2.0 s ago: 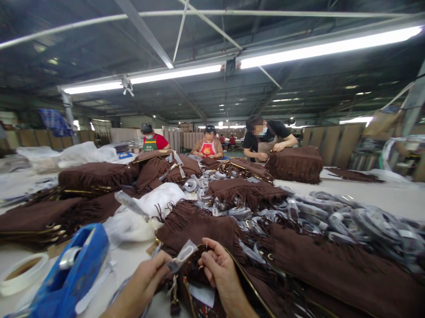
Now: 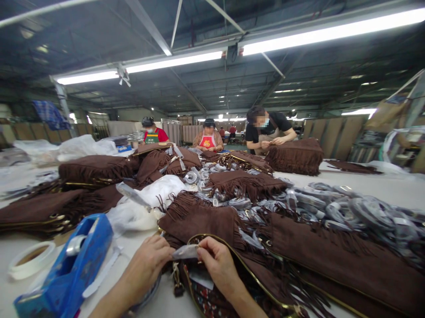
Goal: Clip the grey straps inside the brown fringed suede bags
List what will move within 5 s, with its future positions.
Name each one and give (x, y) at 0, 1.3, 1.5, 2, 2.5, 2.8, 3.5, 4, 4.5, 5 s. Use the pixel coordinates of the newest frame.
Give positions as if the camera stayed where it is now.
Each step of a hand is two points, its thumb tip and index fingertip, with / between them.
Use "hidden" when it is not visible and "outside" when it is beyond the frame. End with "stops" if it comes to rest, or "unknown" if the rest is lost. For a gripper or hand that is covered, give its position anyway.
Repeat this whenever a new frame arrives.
brown fringed suede bag: (222, 276) (224, 281) (224, 282) (223, 288) (228, 283) (230, 284) (233, 288) (232, 290) (225, 288) (226, 286)
coiled grey strap with gold clasp: (147, 292) (135, 292) (131, 283) (135, 285) (139, 285) (141, 283) (145, 275) (164, 286) (146, 292) (139, 294)
small clear plastic clasp sleeve: (185, 253) (178, 259) hidden hidden hidden hidden hidden hidden hidden hidden
left hand: (170, 255)/(178, 261) (176, 259)/(177, 269) (181, 256)/(191, 235) (181, 263)/(181, 277) (180, 248)/(188, 247) (183, 250)/(192, 246) (192, 255)/(201, 254) (192, 227)/(189, 240) (197, 239)/(196, 246) (200, 251)/(196, 267)
right hand: (198, 250)/(200, 258) (199, 248)/(199, 258) (198, 248)/(197, 257) (203, 243)/(203, 252) (195, 256)/(201, 258) (195, 257)/(200, 259) (193, 255)/(202, 254) (199, 245)/(207, 244) (203, 245)/(199, 244) (201, 244)/(198, 248)

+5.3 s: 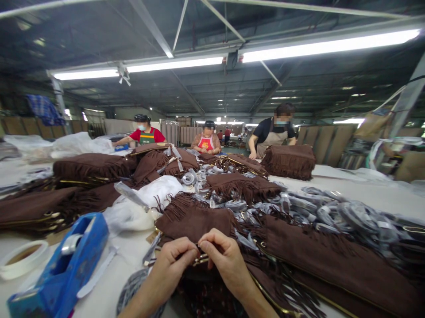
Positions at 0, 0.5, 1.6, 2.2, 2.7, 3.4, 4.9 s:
brown fringed suede bag: (222, 284) (223, 287) (224, 293) (234, 294) (226, 282) (233, 297) (222, 298)
coiled grey strap with gold clasp: (137, 292) (136, 294) outside outside outside (205, 295) hidden
left hand: (198, 251)/(193, 268) (199, 250)/(190, 267) (177, 276)/(189, 244) outside (186, 252)/(186, 260) (197, 271)/(196, 277) (163, 265)/(173, 265)
right hand: (200, 241)/(199, 250) (198, 246)/(197, 253) (205, 241)/(200, 239) outside/(198, 283) outside/(221, 294) outside/(211, 271) outside

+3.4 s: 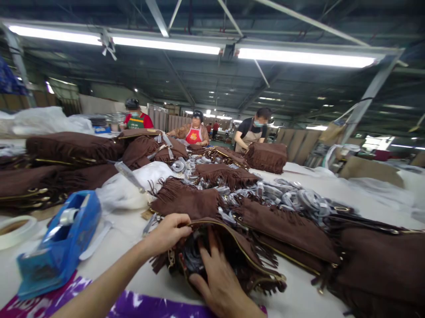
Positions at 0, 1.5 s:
left hand: (190, 234)/(189, 238) (160, 233)/(167, 234)
right hand: (197, 271)/(199, 238) (219, 284)/(209, 275)

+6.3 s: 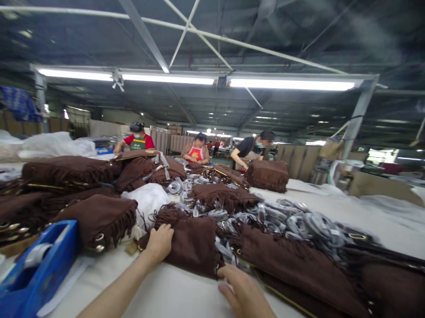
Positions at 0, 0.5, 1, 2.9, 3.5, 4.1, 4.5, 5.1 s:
brown fringed suede bag: (189, 243) (196, 270) (210, 278) (210, 272) (210, 272) (210, 272) (210, 272) (221, 273)
left hand: (168, 238)/(174, 236) (174, 295)/(183, 275) (141, 288)/(168, 272) (89, 277)/(106, 273) (87, 276)/(105, 272) (166, 304)/(178, 301) outside (188, 257)/(184, 270)
right hand: (222, 286)/(213, 277) (223, 280)/(218, 264) (253, 280)/(252, 275) unknown

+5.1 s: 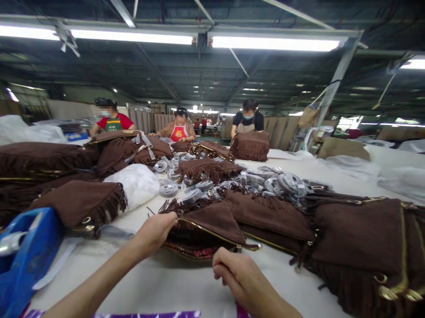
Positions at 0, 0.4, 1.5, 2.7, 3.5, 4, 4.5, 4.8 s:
coiled grey strap with gold clasp: hidden hidden (189, 196) (189, 196) (201, 185) (156, 224) (147, 235) (150, 224)
left hand: (175, 222)/(171, 233) (175, 223)/(172, 234) (172, 223)/(169, 230) (163, 239)/(167, 243) (191, 193)/(193, 193) (164, 214)/(164, 213) (163, 214)/(161, 223) (168, 220)/(170, 226)
right hand: (218, 267)/(215, 278) (194, 251)/(188, 259) (178, 244)/(172, 248) (174, 246)/(171, 249) unknown

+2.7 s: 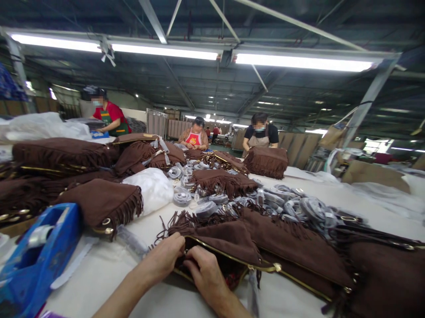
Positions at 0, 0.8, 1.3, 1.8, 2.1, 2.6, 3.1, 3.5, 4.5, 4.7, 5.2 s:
coiled grey strap with gold clasp: (206, 209) (217, 198) (172, 236) (162, 246) (166, 236) (164, 232) (174, 233) (176, 231) (170, 237) stops
left hand: (178, 254)/(182, 259) (207, 206)/(209, 206) (180, 225)/(179, 224) (179, 225)/(176, 235) (184, 233)/(185, 240) (187, 245)/(190, 248) (187, 242)/(193, 249) (188, 238)/(188, 249) (192, 254)/(193, 245) stops

